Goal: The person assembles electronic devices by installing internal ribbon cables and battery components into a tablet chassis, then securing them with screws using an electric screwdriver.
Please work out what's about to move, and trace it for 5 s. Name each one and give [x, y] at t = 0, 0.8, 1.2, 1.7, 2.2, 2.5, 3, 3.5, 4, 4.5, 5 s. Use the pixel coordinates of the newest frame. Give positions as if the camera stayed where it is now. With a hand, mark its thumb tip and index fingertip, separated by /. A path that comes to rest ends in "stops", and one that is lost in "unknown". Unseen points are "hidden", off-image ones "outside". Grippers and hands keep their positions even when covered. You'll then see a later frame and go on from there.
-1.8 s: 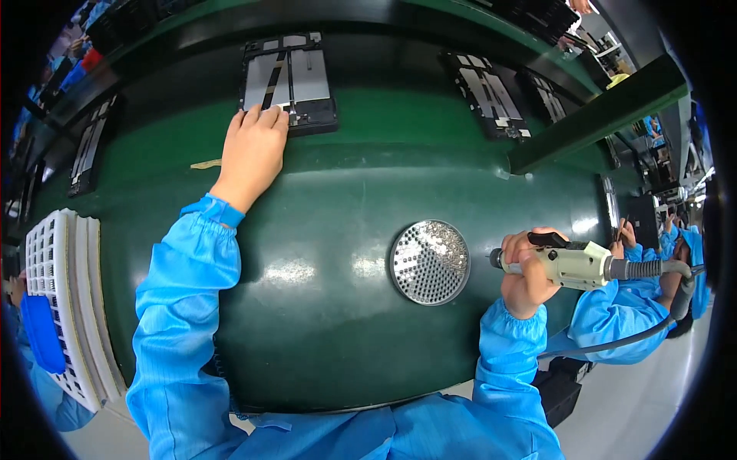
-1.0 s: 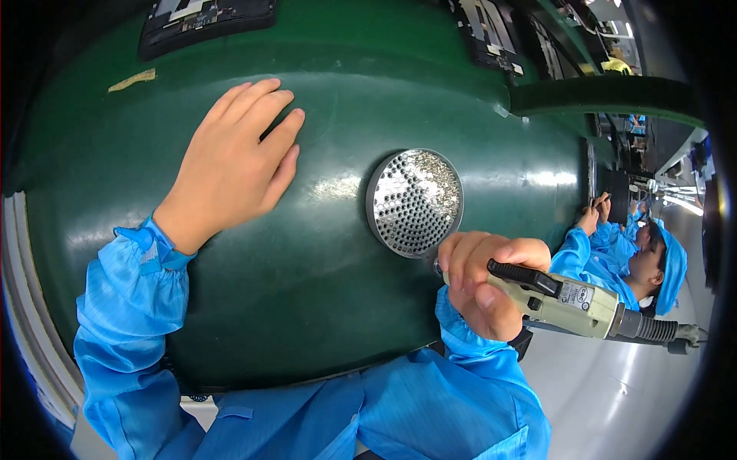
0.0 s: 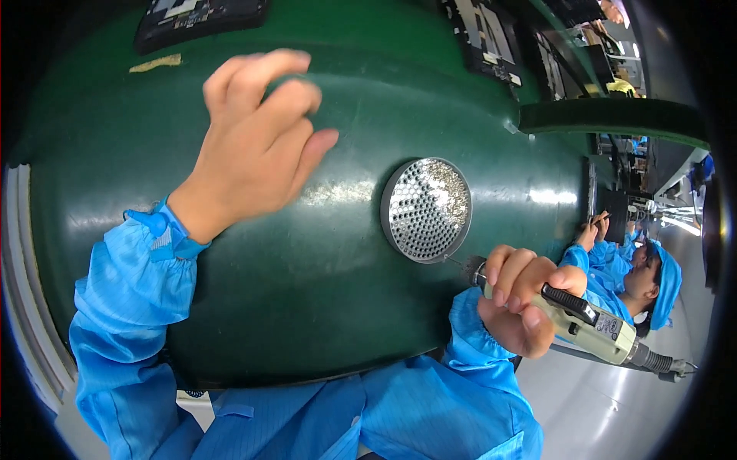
electric screwdriver: [582, 322] [567, 250] [552, 250] [564, 253] [579, 251] [577, 255] [577, 253] [579, 252] [570, 347] [501, 330] [490, 330]
tablet chassis: [484, 37] [484, 37] [471, 22] [400, 83] [281, 219] [280, 223] [282, 206] [276, 201] [274, 167] [270, 159] [269, 161]
left hand: [316, 139]/[304, 131] [413, 56]/[412, 27] [439, 66]/[457, 48] [263, 159]/[313, 110] [274, 309]/[301, 289] [303, 315]/[309, 304] [312, 302]/[329, 279] [309, 305]/[323, 283] [324, 280]/[347, 260] [325, 285]/[341, 265] [327, 284]/[339, 267]
right hand: [533, 320]/[563, 275] [525, 225]/[549, 211] [511, 222]/[534, 211] [523, 227]/[546, 214] [540, 227]/[555, 201] [538, 232]/[551, 203] [538, 235]/[551, 201] [543, 233]/[556, 202] [523, 334]/[574, 285] [426, 327]/[456, 274] [400, 320]/[437, 272]

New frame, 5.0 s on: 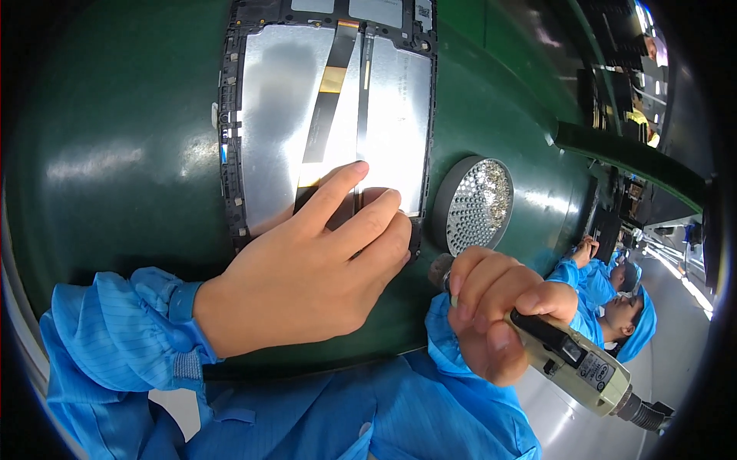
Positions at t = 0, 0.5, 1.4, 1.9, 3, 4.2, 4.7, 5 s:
electric screwdriver: [572, 361] [613, 323] [590, 321] [589, 319] [543, 406] [610, 281] [596, 276] [593, 269]
tablet chassis: [330, 117] [345, 117] [342, 137] [343, 140] [333, 148] [353, 149] [474, 54] outside
left hand: [370, 272]/[385, 255] [365, 278]/[392, 260] [369, 292]/[395, 279] [370, 291]/[390, 278] [370, 301]/[386, 268] [357, 291]/[360, 287] [330, 166]/[355, 93] outside
right hand: [481, 337]/[537, 302] [578, 306]/[614, 270] [530, 302]/[561, 259] [528, 301]/[562, 258] [449, 378]/[504, 354] [578, 258]/[603, 222] [567, 245]/[590, 225] [562, 237]/[586, 223]

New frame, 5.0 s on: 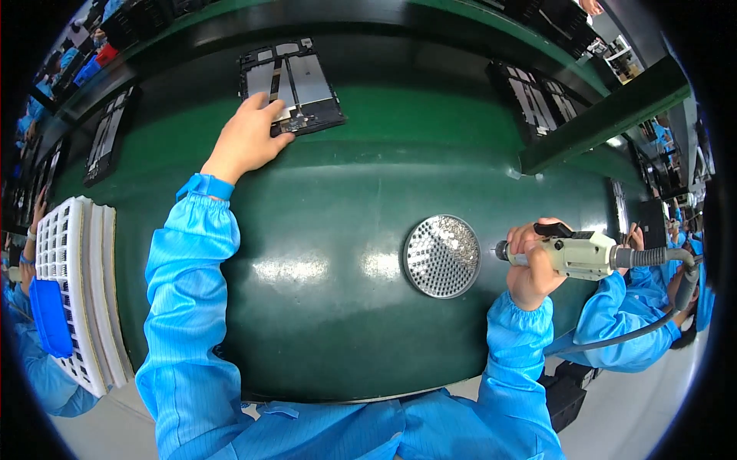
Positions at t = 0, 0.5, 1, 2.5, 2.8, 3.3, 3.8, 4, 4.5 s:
electric screwdriver: [579, 254] [579, 244] [582, 235] [530, 309] [537, 310] [603, 290] [587, 260] stops
tablet chassis: [290, 89] [220, 89] stops
tablet chassis: [524, 98] [524, 98] [524, 98] [524, 98] [524, 98] [524, 98] [524, 98] [493, 97] [482, 92]
round perforated metal screw tray: [442, 255] [442, 255] [442, 255] [442, 255] [442, 255] [451, 257] [469, 251] stops
left hand: [286, 137]/[282, 107] [319, 183]/[321, 159] [314, 185]/[320, 160] [314, 178]/[322, 154] [329, 190]/[334, 150] [430, 288]/[482, 223] [478, 180]/[473, 135] [490, 153]/[495, 116] [465, 119]/[483, 99]
right hand: [532, 243]/[547, 217] [541, 235]/[559, 206] [544, 232]/[559, 203] [480, 313]/[487, 279] [487, 315]/[498, 274] [563, 279]/[580, 239] [550, 253]/[562, 228] [549, 244]/[561, 225] [555, 245]/[566, 227]

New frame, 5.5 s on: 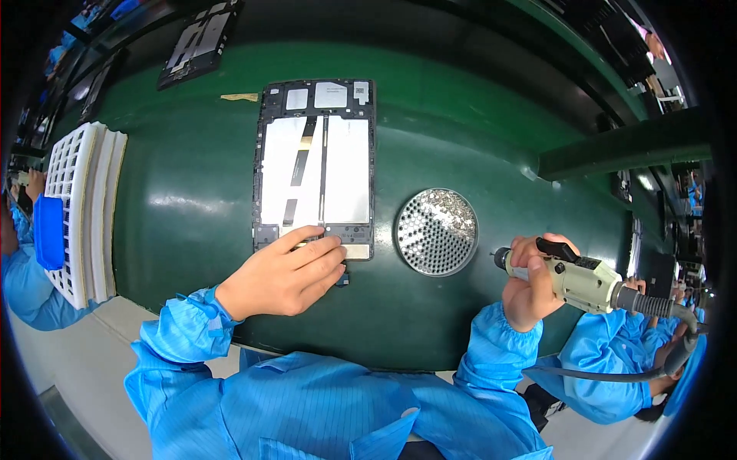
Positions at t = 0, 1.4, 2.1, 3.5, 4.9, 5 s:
electric screwdriver: [579, 282] [576, 299] [499, 303] [404, 269] [492, 265] [491, 265]
left hand: [323, 278]/[341, 263] [341, 267]/[349, 254] [352, 264]/[357, 251] [345, 265]/[351, 247] [338, 277]/[355, 264] [342, 276]/[357, 264]
right hand: [533, 258]/[555, 232] [535, 278]/[558, 240] [454, 302]/[489, 239] [380, 279]/[397, 232] [452, 268]/[479, 228] [451, 266]/[479, 230]

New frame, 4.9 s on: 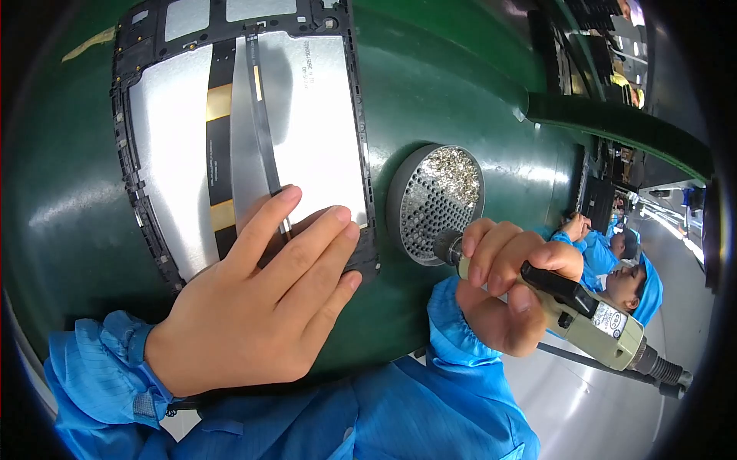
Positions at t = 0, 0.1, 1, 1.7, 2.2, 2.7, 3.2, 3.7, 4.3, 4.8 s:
electric screwdriver: [585, 321] [584, 320] outside [521, 459] outside outside [607, 320] [600, 305] [594, 269] [587, 225]
tablet chassis: [244, 138] [249, 136] [147, 169] [154, 169] [130, 189] [130, 193] [227, 185] [302, 183] [284, 105] outside
left hand: [318, 303]/[338, 280] [323, 300]/[341, 279] [316, 294]/[309, 284] [322, 289]/[312, 278] [313, 298]/[314, 275] [322, 292]/[324, 274] [318, 292]/[316, 283] [308, 284]/[311, 283] [242, 252]/[268, 206] [238, 3]/outside
right hand: [525, 309]/[554, 251] [523, 306]/[553, 252] [444, 440]/[498, 407] [433, 431]/[488, 383] [417, 443]/[470, 413] [399, 432]/[443, 406] [570, 296]/[601, 255] [562, 280]/[590, 244] [563, 241]/[581, 215] [557, 196]/[569, 173]

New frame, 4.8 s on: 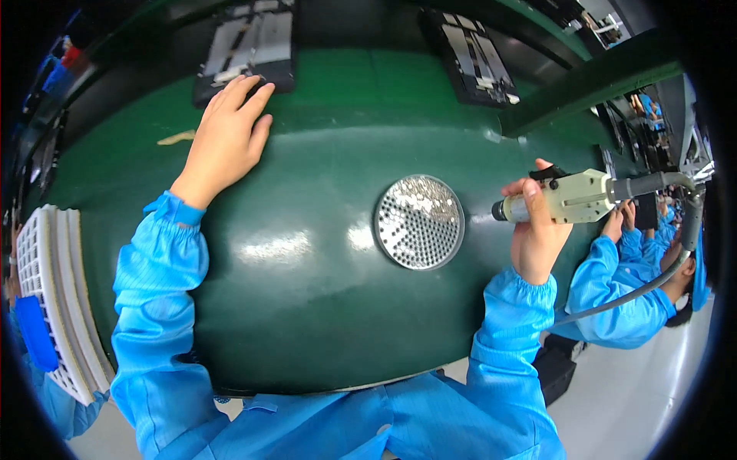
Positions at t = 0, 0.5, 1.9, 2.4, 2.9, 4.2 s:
electric screwdriver: [573, 198] [540, 261] [585, 250] [560, 228] [552, 230] [566, 229]
tablet chassis: [250, 48] [197, 55] stops
tablet chassis: [474, 58] [474, 58] [474, 58] [441, 45] [419, 45] [261, 215]
left hand: [259, 116]/[264, 85] [287, 158]/[296, 125] [294, 141]/[295, 119] [411, 97]/[428, 55] [399, 91]/[430, 62] [311, 271]/[305, 249]
right hand: [525, 183]/[537, 160] [458, 256]/[482, 215] [535, 226]/[552, 207] [511, 215]/[532, 199] [512, 215]/[528, 201] [517, 214]/[527, 195]

